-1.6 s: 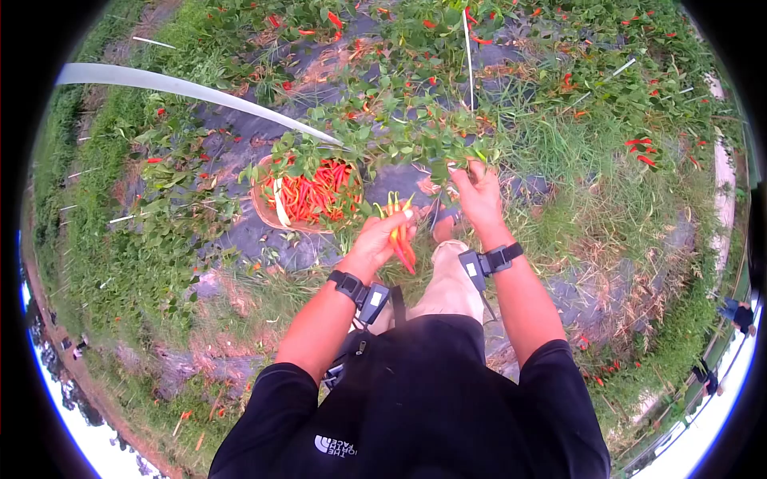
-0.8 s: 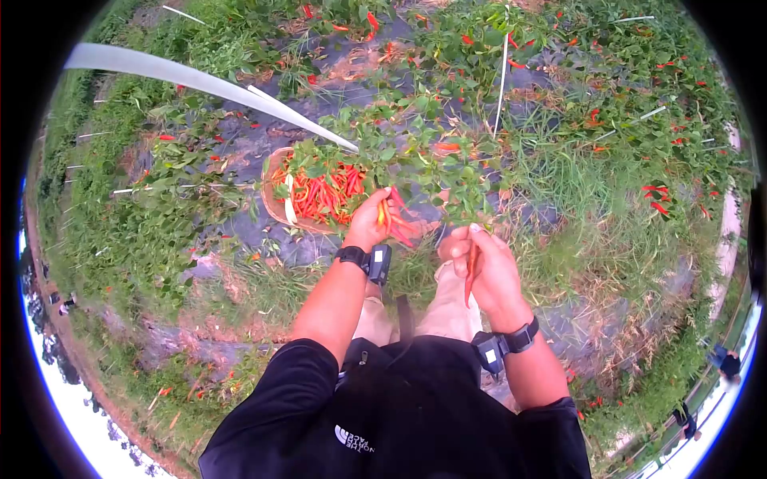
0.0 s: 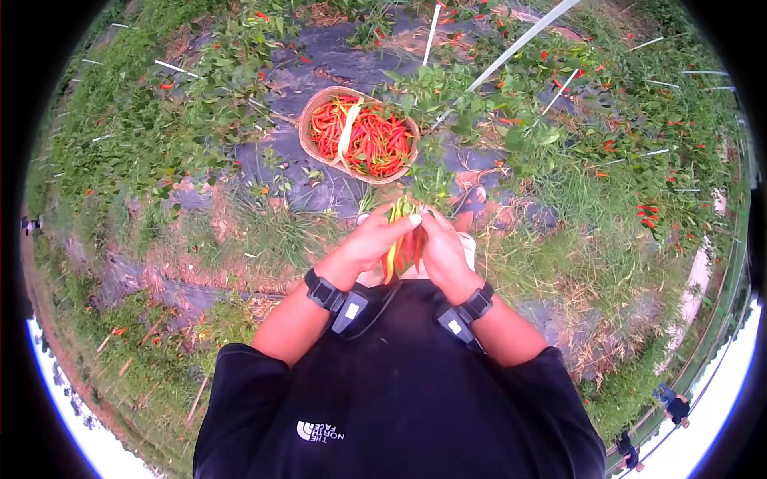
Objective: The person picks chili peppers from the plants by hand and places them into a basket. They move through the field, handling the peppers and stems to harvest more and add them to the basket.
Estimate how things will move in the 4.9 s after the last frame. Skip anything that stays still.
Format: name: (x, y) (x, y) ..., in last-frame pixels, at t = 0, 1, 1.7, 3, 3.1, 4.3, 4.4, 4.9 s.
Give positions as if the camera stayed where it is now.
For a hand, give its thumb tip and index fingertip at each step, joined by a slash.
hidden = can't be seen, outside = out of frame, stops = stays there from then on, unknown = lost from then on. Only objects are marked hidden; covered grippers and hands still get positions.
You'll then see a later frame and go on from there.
bunch of red and yellow chilies: (399, 244) (353, 271) hidden hidden hidden hidden hidden hidden
left hand: (415, 211)/(420, 205) (378, 258)/(373, 258) (371, 143)/(353, 137) (572, 149)/(570, 144) (573, 148)/(571, 142) (528, 82)/(521, 89) (527, 83)/(522, 92) (532, 96)/(525, 95)
right hand: (425, 206)/(410, 199) (457, 242)/(457, 246) (499, 274)/(496, 266) (542, 141)/(538, 141) (543, 136)/(541, 135) (526, 97)/(518, 95) (533, 101)/(526, 102) (545, 94)/(538, 92)

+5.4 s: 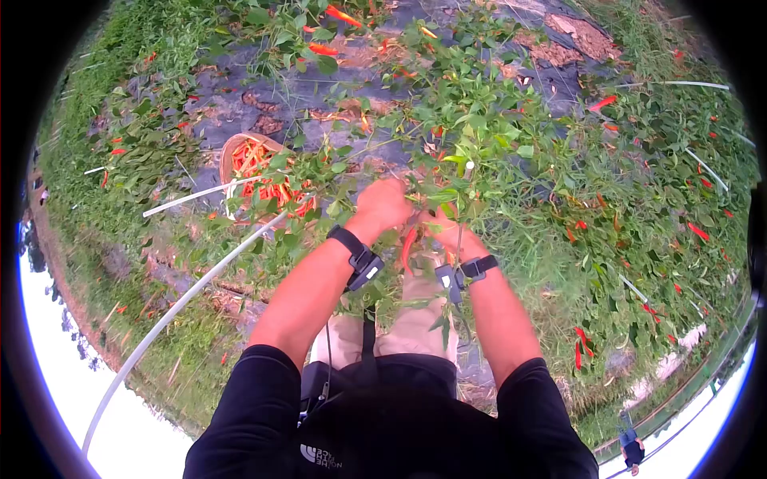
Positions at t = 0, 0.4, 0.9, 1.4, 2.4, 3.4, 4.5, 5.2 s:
bunch of curved red and orange chilies: (410, 245) (400, 266) (370, 290) (359, 230) (397, 192) (315, 352) hidden hidden
left hand: (405, 200)/(398, 193) (391, 217)/(392, 219) (377, 246)/(400, 241) (375, 191)/(378, 193) (442, 156)/(442, 162) (317, 328)/(317, 323) (255, 299)/(255, 289) (354, 315)/(356, 304)
right hand: (413, 211)/(417, 196) (427, 219)/(424, 223) (391, 233)/(387, 228) (473, 159)/(487, 143) (483, 239)/(482, 246) (320, 329)/(311, 327) (392, 310)/(384, 304) (429, 153)/(431, 147)

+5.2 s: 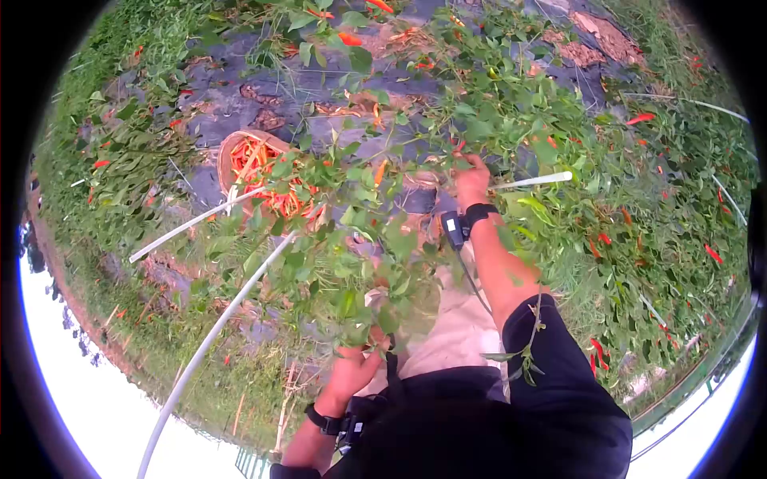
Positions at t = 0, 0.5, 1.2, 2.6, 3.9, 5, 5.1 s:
small orange chili pepper: (380, 172) (380, 172) (380, 172) (330, 180) (421, 399) (599, 379) (604, 367)
left hand: (381, 346)/(383, 333) (393, 337)/(384, 326) (341, 336)/(337, 322) (328, 336)/(317, 317) (434, 413)/(441, 394) (605, 394)/(600, 387) (611, 382)/(607, 374)
right hand: (457, 161)/(459, 154) (471, 169)/(471, 167) (330, 116)/(324, 101) (321, 199)/(330, 168) (447, 402)/(447, 395) (609, 381)/(612, 372) (607, 385)/(611, 376)

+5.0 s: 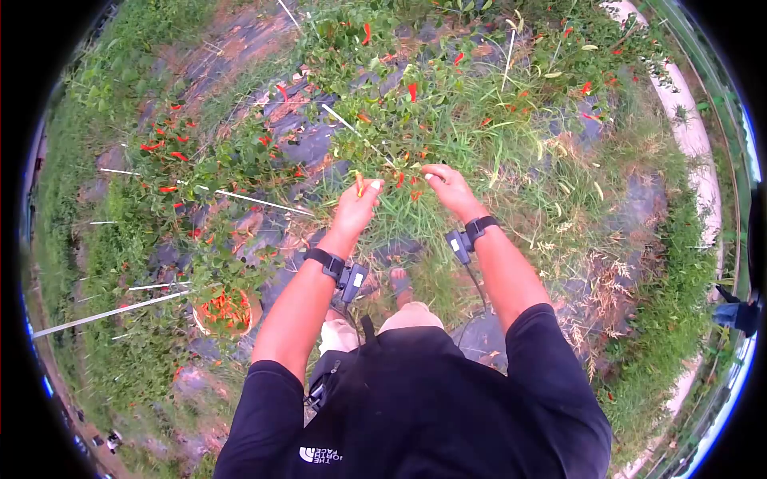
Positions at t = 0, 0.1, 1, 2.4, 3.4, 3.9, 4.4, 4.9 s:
small orange chili pepper: (360, 184) (370, 176) (386, 201) (328, 286) (360, 243) hidden hidden hidden
long red chili pepper: hidden hidden (382, 243) (345, 318) (381, 272) (371, 275) (327, 331) (289, 366)
red-orange chili pepper: hidden hidden hidden (425, 240) (410, 264) (393, 283) (379, 299) (290, 365)
left hand: (378, 178)/(382, 185) (386, 169)/(391, 173) (392, 206)/(391, 214) (345, 274)/(343, 279) (377, 246)/(368, 244) (364, 250)/(365, 254) (308, 300)/(313, 306) (263, 348)/(267, 344)
right hand: (427, 174)/(423, 168) (422, 177)/(418, 170) (408, 216)/(414, 210) (398, 203)/(392, 191) (385, 211)/(388, 215) (388, 216)/(393, 208) (340, 266)/(338, 273) (250, 349)/(255, 350)

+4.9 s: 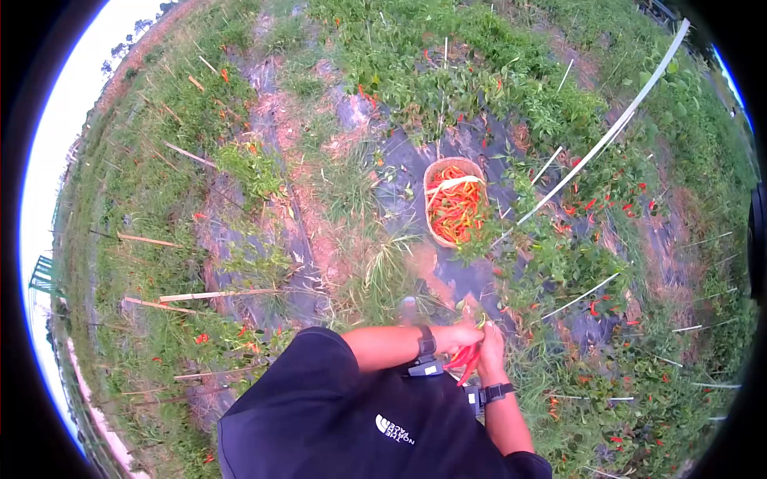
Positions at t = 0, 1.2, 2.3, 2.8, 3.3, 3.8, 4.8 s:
woven basket of chili peppers: (457, 202) (457, 202) (421, 256) (463, 349) (517, 369) stops
left hand: (486, 334)/(488, 339) (435, 208)/(429, 203) (363, 180)/(364, 182) (385, 245)/(385, 244) (455, 300)/(455, 294) (532, 354)/(532, 351) (614, 409)/(612, 408)
right hand: (489, 321)/(481, 320) (454, 220)/(451, 225) (431, 242)/(440, 253) (486, 349)/(487, 352) (529, 392)/(535, 398) (425, 419)/(423, 418) (616, 441)/(616, 441)

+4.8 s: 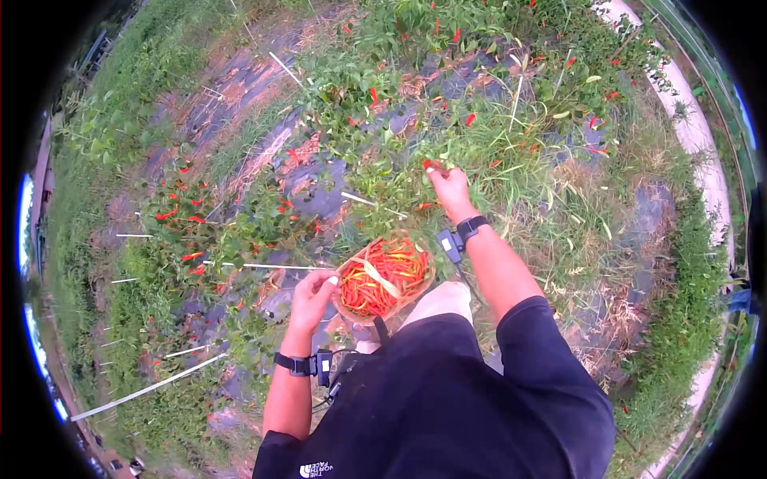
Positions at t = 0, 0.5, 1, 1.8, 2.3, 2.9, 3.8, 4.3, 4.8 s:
long red chili pepper: hidden hidden hidden (440, 145) (404, 269) (396, 304) (326, 337) (330, 374) (331, 376)
curved red chili pepper: hidden hidden hidden hidden (478, 127) (434, 188) (329, 330) (334, 374) (334, 375)
left hand: (331, 277)/(335, 273) (421, 176)/(422, 165) (425, 168)/(427, 160) (408, 108)/(406, 112) (378, 214)/(385, 213) (380, 244)/(383, 243) (302, 292)/(318, 278) (324, 346)/(324, 337) (329, 349)/(331, 341)
right hand: (428, 169)/(432, 161) (436, 173)/(434, 162) (436, 178)/(437, 165) (484, 137)/(481, 135) (470, 104)/(465, 101) (524, 123)/(525, 121) (310, 289)/(307, 288) (356, 221)/(365, 215) (363, 212)/(364, 213)

